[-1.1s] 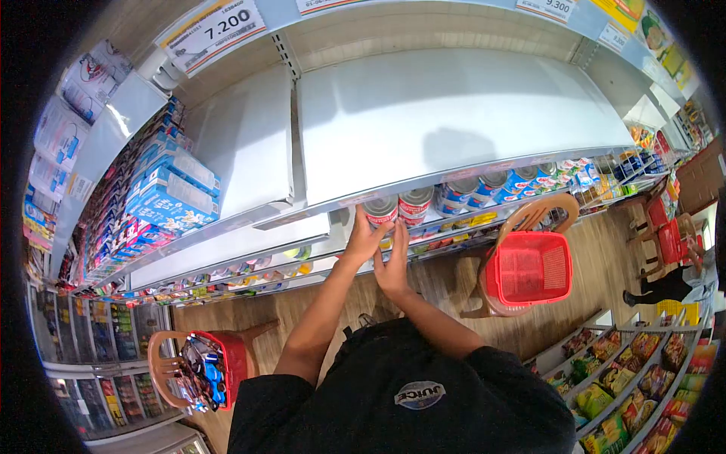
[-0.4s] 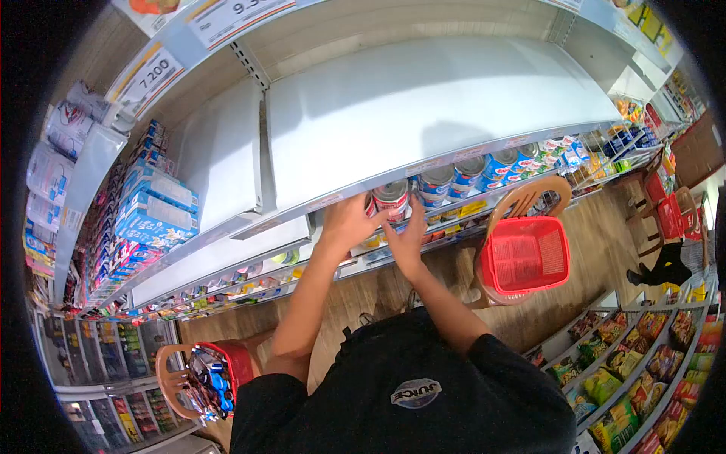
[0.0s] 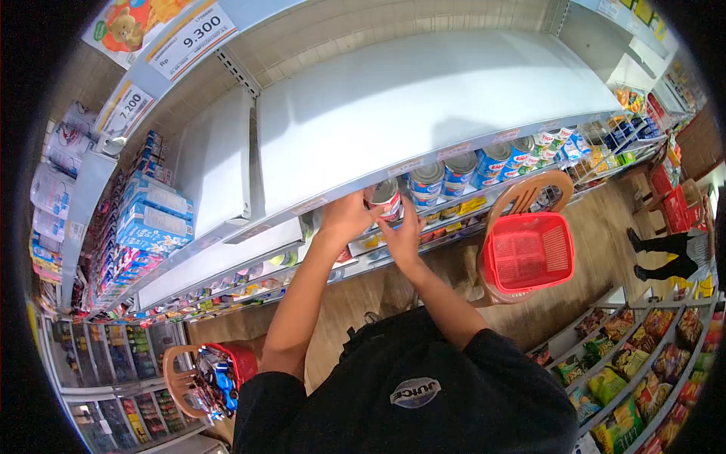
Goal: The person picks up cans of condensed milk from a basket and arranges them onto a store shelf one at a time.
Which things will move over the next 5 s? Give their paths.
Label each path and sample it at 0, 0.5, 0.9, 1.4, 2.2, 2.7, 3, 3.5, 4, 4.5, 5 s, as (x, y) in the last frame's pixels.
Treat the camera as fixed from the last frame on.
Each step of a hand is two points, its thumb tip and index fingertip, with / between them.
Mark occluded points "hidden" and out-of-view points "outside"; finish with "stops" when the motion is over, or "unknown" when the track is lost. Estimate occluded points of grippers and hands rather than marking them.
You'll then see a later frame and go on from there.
left hand: (388, 209)/(370, 182) (362, 216)/(334, 189) (358, 220)/(338, 200) (359, 221)/(336, 198) (361, 224)/(344, 201) (360, 224)/(347, 204) (360, 224)/(346, 204) (362, 229)/(339, 205) (353, 295)/(351, 290) (428, 202)/(416, 166) (425, 228)/(421, 201)
right hand: (377, 219)/(403, 192) (380, 241)/(395, 221) (358, 249)/(372, 220) (373, 242)/(392, 217) (374, 212)/(398, 185) (377, 213)/(398, 184) (375, 213)/(398, 185) (381, 220)/(405, 192) (430, 256)/(430, 253) (427, 213)/(452, 195) (433, 239)/(438, 230)

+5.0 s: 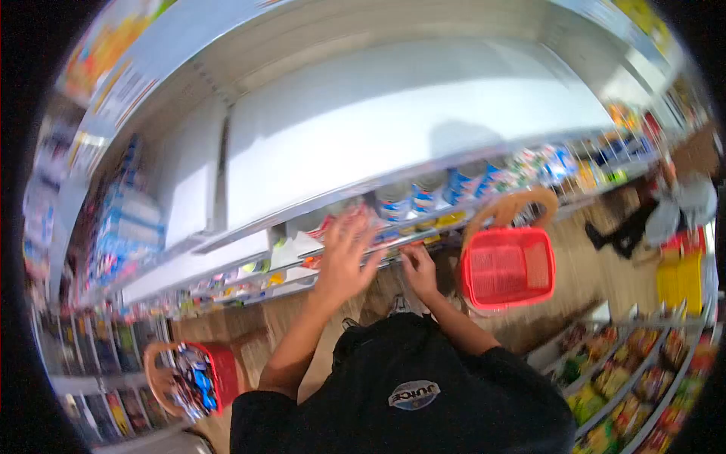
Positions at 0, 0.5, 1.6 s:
left hand: (383, 248)/(379, 221) (320, 405)/(326, 408) (290, 428)/(300, 425)
right hand: (402, 255)/(407, 245) (421, 302)/(423, 299) (294, 339)/(300, 333)

